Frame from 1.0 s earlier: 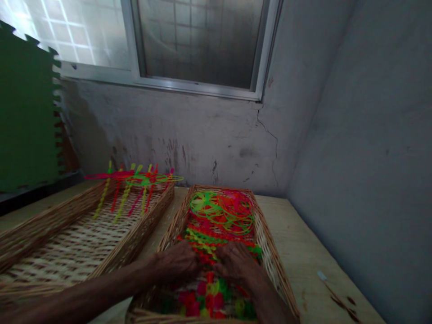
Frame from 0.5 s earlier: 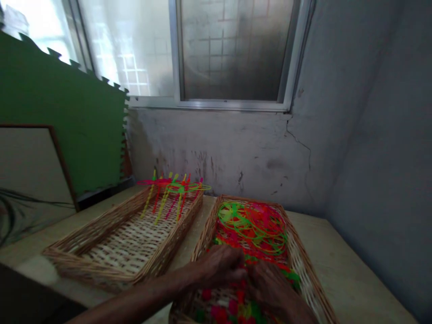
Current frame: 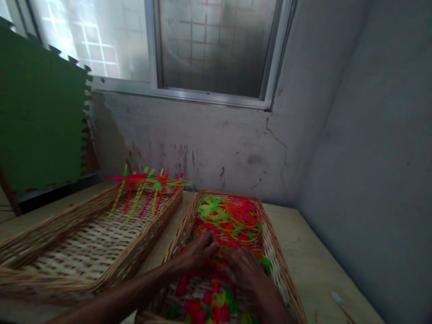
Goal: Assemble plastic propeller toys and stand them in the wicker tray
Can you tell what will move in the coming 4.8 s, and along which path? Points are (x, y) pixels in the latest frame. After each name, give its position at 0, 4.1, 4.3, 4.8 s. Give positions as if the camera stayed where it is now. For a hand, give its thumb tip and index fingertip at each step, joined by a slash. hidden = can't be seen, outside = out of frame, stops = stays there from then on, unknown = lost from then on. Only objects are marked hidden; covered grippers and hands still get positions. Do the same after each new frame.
left hand: (216, 244)/(213, 248) (216, 228)/(220, 226) (212, 229)/(216, 229) (208, 224)/(213, 222)

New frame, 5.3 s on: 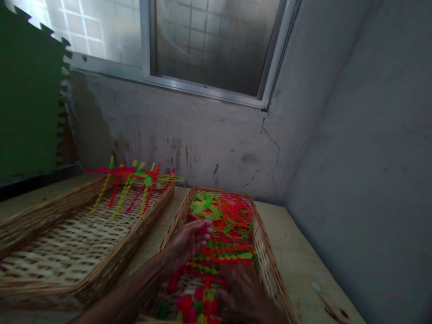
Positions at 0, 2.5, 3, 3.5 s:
right hand: (225, 289)/(221, 273) (219, 301)/(211, 318) (232, 294)/(225, 290) (254, 306)/(252, 323)

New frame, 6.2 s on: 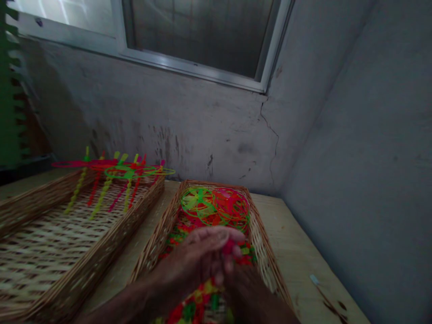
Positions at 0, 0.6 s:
small pink plastic sleeve: (229, 247) (187, 209)
left hand: (225, 229)/(236, 228) (188, 208)/(194, 202)
right hand: (234, 298)/(214, 283) (245, 270)/(239, 270)

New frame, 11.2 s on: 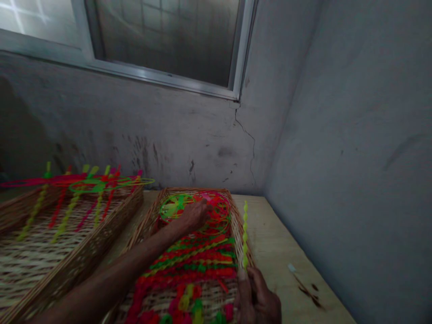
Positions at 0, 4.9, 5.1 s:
yellow twisted plastic rod: (245, 238) hidden (198, 254)
pink ring propeller: (212, 202) (188, 239) (179, 231)
left hand: (206, 216)/(209, 214) (163, 212)/(178, 207) (172, 197)/(178, 200)

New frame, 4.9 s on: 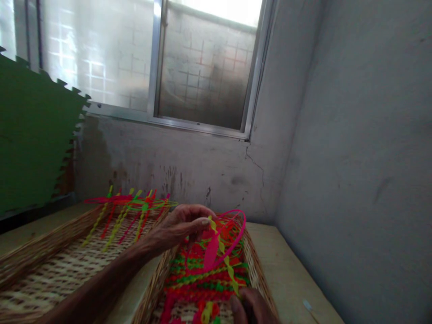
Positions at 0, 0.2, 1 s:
yellow twisted plastic rod: hidden (228, 252) (232, 269)
pink ring propeller: (223, 240) (219, 233) (232, 252)
left hand: (211, 221)/(214, 221) (217, 212)/(216, 215) (236, 233)/(235, 238)

